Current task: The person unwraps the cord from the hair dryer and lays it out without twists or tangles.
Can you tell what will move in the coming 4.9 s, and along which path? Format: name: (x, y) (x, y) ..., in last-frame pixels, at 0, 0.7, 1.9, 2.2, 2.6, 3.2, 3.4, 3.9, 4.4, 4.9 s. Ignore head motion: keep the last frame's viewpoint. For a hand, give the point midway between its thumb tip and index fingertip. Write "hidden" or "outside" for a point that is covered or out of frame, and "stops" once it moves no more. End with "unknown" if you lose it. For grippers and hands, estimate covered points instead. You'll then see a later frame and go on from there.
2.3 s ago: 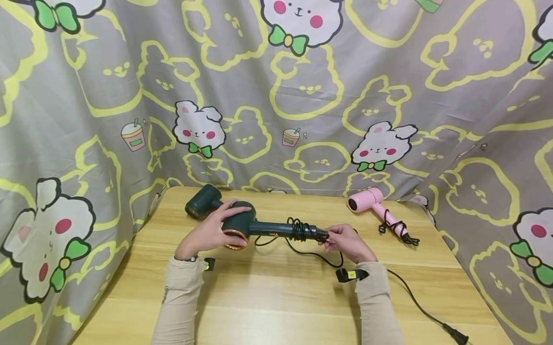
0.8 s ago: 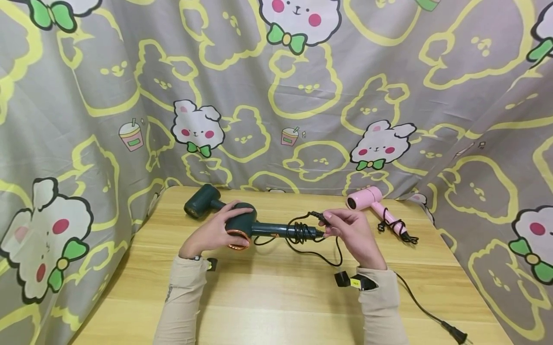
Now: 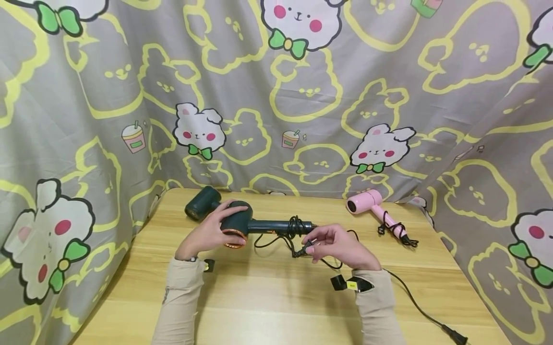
right hand: (306, 250) (308, 252) (331, 212) (327, 213) (314, 230) (304, 249) (303, 252) (310, 253) (317, 239) (320, 226)

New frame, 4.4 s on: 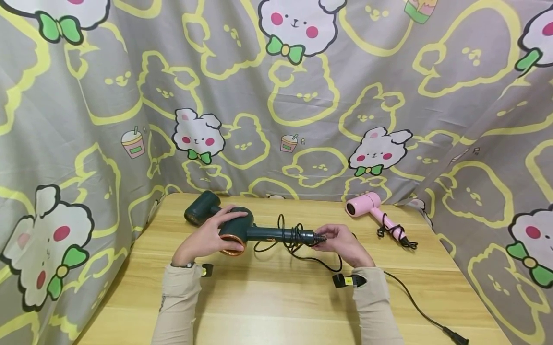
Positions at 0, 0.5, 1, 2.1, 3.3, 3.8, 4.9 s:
right hand: (316, 242) (319, 228) (319, 227) (304, 243) (306, 254) (309, 252) (318, 234)

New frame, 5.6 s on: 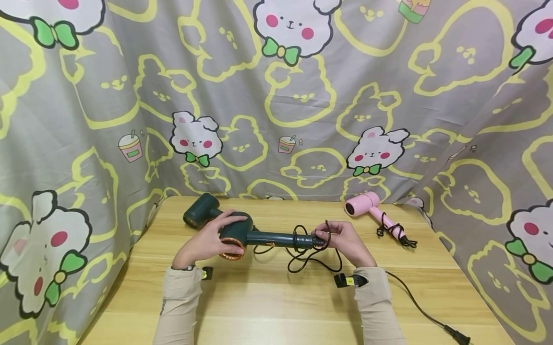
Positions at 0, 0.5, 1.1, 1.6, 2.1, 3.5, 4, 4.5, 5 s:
dark green hair dryer with copper ring: (251, 236) (251, 236) (251, 236) (251, 237) (250, 236) (250, 235) (246, 230) (241, 223) (242, 222)
left hand: (245, 236) (246, 237) (246, 237) (246, 237) (246, 236) (245, 235) (241, 231) (237, 224) (234, 223)
right hand: (317, 234) (316, 233) (315, 233) (316, 231) (319, 226) (317, 229) (301, 257) (294, 280) (296, 273)

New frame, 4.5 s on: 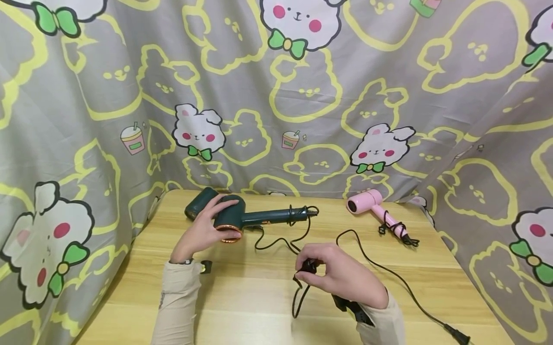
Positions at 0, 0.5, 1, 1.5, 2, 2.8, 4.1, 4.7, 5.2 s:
dark green hair dryer with copper ring: (244, 218) (244, 218) (248, 221) (252, 227) (255, 231) (258, 236) (257, 233) (251, 230) (245, 226)
left hand: (239, 220) (237, 219) (240, 222) (246, 228) (249, 232) (253, 235) (253, 234) (248, 230) (240, 227)
right hand: (297, 277) (299, 270) (303, 252) (318, 231) (324, 224) (321, 219) (314, 258) (321, 249) (337, 230)

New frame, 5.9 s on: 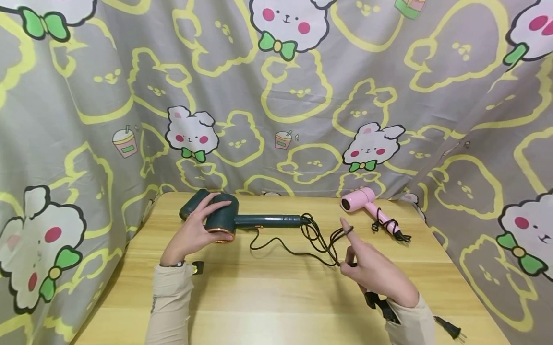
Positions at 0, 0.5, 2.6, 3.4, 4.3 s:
dark green hair dryer with copper ring: (237, 219) (235, 228) (195, 251) (201, 250) (199, 248)
left hand: (231, 222) (228, 228) (187, 251) (192, 248) (192, 245)
right hand: (344, 241) (383, 263) (400, 288) (315, 261) (372, 229)

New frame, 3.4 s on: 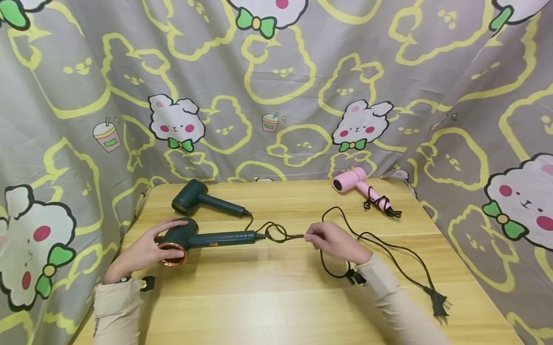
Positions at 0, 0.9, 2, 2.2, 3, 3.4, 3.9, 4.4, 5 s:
dark green hair dryer with copper ring: (192, 240) (191, 238) (204, 230) stops
pink hair dryer: (360, 184) (360, 184) (360, 184) (360, 184) (360, 184) (360, 184) (362, 186) (357, 187) (329, 199)
left hand: (184, 238) (184, 236) (194, 227) (192, 227) (240, 178) (279, 177) (301, 184) (300, 188) (306, 193)
right hand: (306, 244) (362, 209) (354, 228) (356, 228) (407, 202) (399, 207) (389, 204) (384, 204) (366, 206)

